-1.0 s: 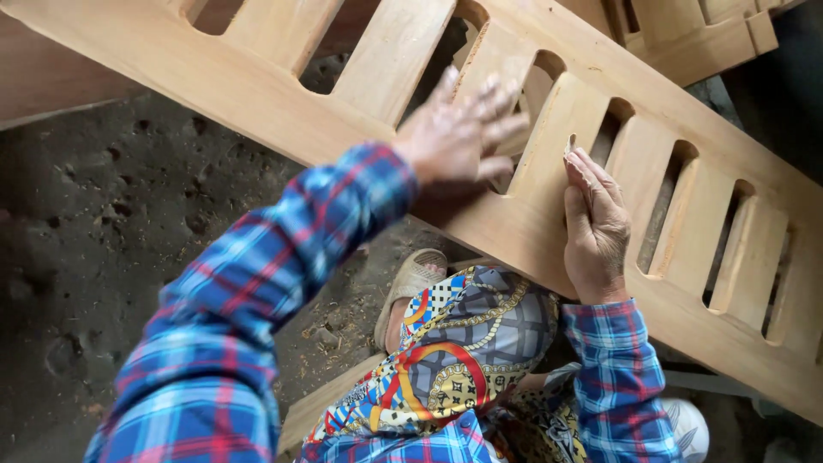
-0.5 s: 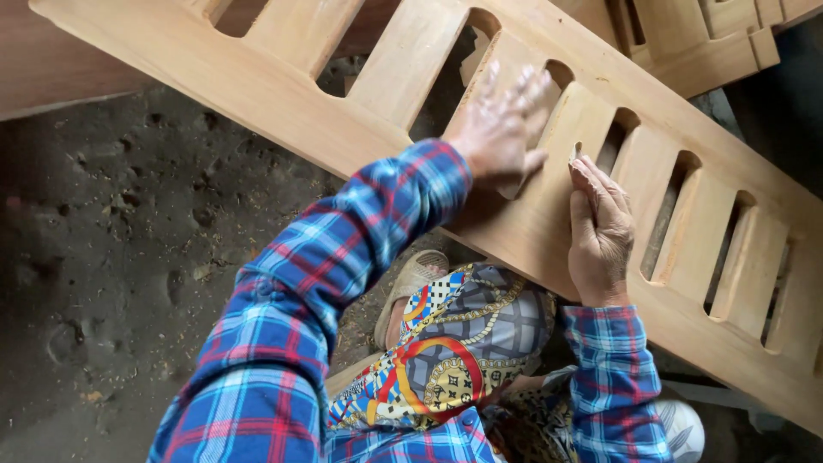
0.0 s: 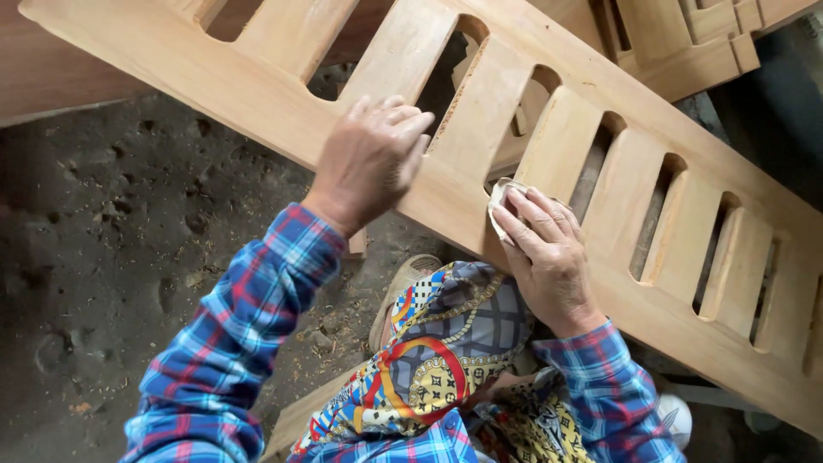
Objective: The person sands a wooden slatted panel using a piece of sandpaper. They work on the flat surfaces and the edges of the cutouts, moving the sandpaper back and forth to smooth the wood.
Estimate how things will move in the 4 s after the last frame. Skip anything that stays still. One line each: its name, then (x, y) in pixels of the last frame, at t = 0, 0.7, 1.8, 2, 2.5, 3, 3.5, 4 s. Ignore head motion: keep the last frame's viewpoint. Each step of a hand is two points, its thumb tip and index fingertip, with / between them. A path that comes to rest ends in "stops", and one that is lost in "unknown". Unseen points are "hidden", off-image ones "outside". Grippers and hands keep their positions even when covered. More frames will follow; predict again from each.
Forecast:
folded piece of sandpaper: (503, 202) (535, 201) (573, 109) (567, 124) (541, 144) (520, 220) (571, 107) (555, 173)
left hand: (431, 146)/(440, 123) (458, 176)/(452, 133) (456, 178)/(457, 138) (456, 180)/(458, 140) (458, 178)/(459, 139) (462, 181)/(463, 143) (459, 176)/(461, 139) (464, 179)/(467, 141)
right hand: (503, 232)/(498, 208) (535, 226)/(530, 203) (578, 138)/(568, 121) (567, 152)/(560, 132) (548, 165)/(539, 156) (518, 244)/(513, 224) (574, 140)/(568, 119) (563, 200)/(554, 179)

